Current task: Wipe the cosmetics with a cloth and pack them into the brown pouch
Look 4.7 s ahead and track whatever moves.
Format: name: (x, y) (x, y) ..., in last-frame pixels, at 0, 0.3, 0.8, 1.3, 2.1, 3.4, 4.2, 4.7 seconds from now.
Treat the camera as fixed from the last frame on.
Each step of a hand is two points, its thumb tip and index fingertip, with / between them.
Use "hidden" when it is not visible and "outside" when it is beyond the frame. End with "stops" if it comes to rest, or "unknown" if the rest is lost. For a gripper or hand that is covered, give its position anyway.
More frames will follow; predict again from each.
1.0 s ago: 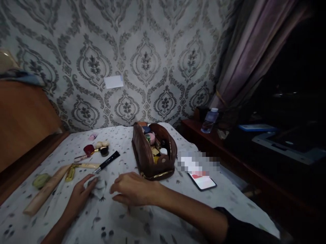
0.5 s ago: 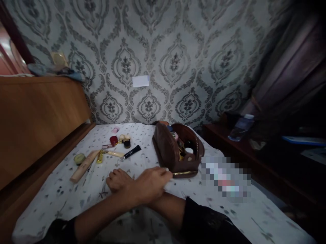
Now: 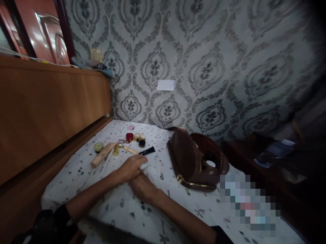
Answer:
white cloth: (144, 165) (129, 147) (125, 133) (129, 142) (139, 162) (146, 164) (143, 165) (148, 169)
red jar with gold lid: (129, 137) (129, 137) (129, 137) (134, 146) (144, 165) (152, 167) (151, 168) (152, 174)
left hand: (143, 167)/(147, 166) (131, 146)/(133, 146) (129, 134)/(127, 130) (135, 138)/(134, 134) (147, 165)/(148, 158) (146, 166)/(149, 157) (144, 165)/(147, 163) (148, 170)/(151, 162)
right hand: (127, 181)/(123, 179) (136, 173)/(135, 174) (148, 165)/(145, 169) (148, 166)/(144, 169) (143, 173)/(146, 159) (149, 168)/(150, 161) (147, 170)/(149, 163) (144, 173)/(145, 164)

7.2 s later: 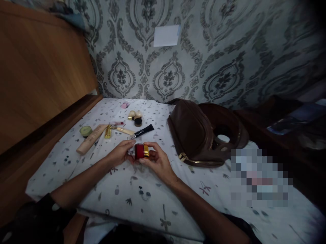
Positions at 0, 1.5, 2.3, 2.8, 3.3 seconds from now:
white cloth: (131, 150) (141, 148) (132, 150) (137, 150) (138, 151)
red jar with gold lid: (142, 151) (152, 144) (157, 147) (249, 115) (220, 127)
left hand: (139, 142)/(138, 148) (140, 151)/(145, 149) (140, 151)/(135, 146) (142, 153)/(137, 146) (143, 153)/(137, 148)
right hand: (139, 159)/(143, 145) (155, 140)/(149, 144) (150, 152)/(151, 144) (247, 120)/(248, 103) (215, 129)/(213, 124)

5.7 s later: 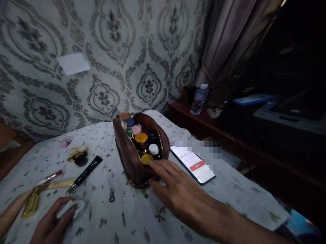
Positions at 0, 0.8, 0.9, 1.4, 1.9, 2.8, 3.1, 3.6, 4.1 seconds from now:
white cloth: hidden outside outside outside (32, 231) (81, 224) (82, 221) (72, 215) (66, 218)
dark jar with green lid: outside outside outside (2, 239) (44, 243) (96, 214) (92, 219) (83, 218) (86, 209)
right hand: (160, 188)/(150, 188) outside outside outside outside/(63, 217) (76, 235)/(81, 219) outside/(73, 213) outside/(76, 214) (74, 227)/(83, 202)

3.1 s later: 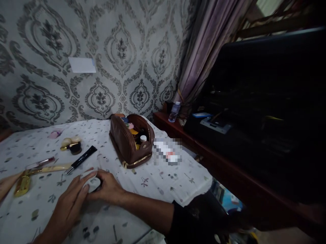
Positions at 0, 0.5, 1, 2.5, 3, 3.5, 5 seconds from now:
white cloth: (92, 182) (84, 179) (80, 180) (77, 194) (76, 196) hidden (82, 182)
dark jar with green lid: (98, 184) (90, 184) (92, 178) (90, 183) (88, 185) (91, 178) (94, 173)
left hand: (86, 188)/(95, 172) (81, 179)/(88, 174) (79, 179)/(86, 175) (81, 176)/(84, 185) (81, 178)/(82, 171) unknown
right hand: (77, 202)/(82, 180) (76, 199)/(83, 181) (84, 188)/(89, 173) (87, 194)/(85, 170) (78, 200)/(82, 171) (82, 189)/(86, 169) (89, 175)/(92, 168)

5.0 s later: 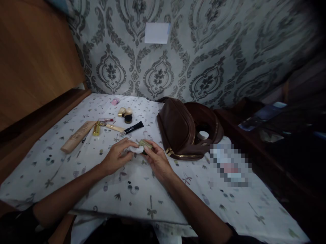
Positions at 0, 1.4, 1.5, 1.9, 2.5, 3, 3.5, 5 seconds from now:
white cloth: (135, 148) (128, 146) (128, 146) (128, 150) (131, 148) (134, 152) (128, 147) (130, 147)
dark jar with green lid: (145, 146) (136, 154) (136, 154) (139, 151) (142, 147) (141, 155) (137, 148) (133, 158)
left hand: (134, 151)/(138, 148) (132, 145)/(132, 146) (133, 146)/(133, 147) (130, 151)/(129, 152) (133, 153)/(131, 153) (133, 152)/(135, 153) (131, 143)/(129, 144) (133, 147)/(129, 149)
right hand: (144, 146)/(144, 141) (133, 159)/(137, 149) (133, 159)/(137, 150) (134, 157)/(136, 146) (140, 148)/(140, 144) (133, 160)/(134, 151) (135, 156)/(138, 143) (136, 165)/(134, 151)

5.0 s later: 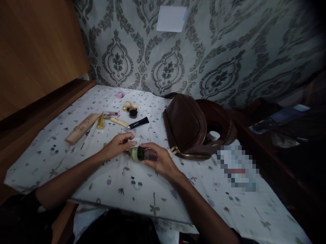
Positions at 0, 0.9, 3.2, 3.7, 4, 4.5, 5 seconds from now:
white cloth: (135, 142) (135, 151) (135, 151) (134, 151) (133, 151) (135, 152) (137, 152)
dark jar with green lid: (138, 154) (208, 113) hidden hidden hidden hidden hidden
left hand: (138, 143)/(134, 145) (141, 146)/(137, 146) (137, 148)/(134, 142) (136, 148)/(132, 141) (134, 147)/(132, 141) (135, 147)/(133, 143) (141, 150)/(138, 151)
right hand: (140, 161)/(139, 147) (205, 125)/(218, 108) (205, 135)/(198, 131) (211, 140)/(206, 130) (209, 138)/(209, 130) (208, 139)/(207, 132) (211, 139)/(208, 131)

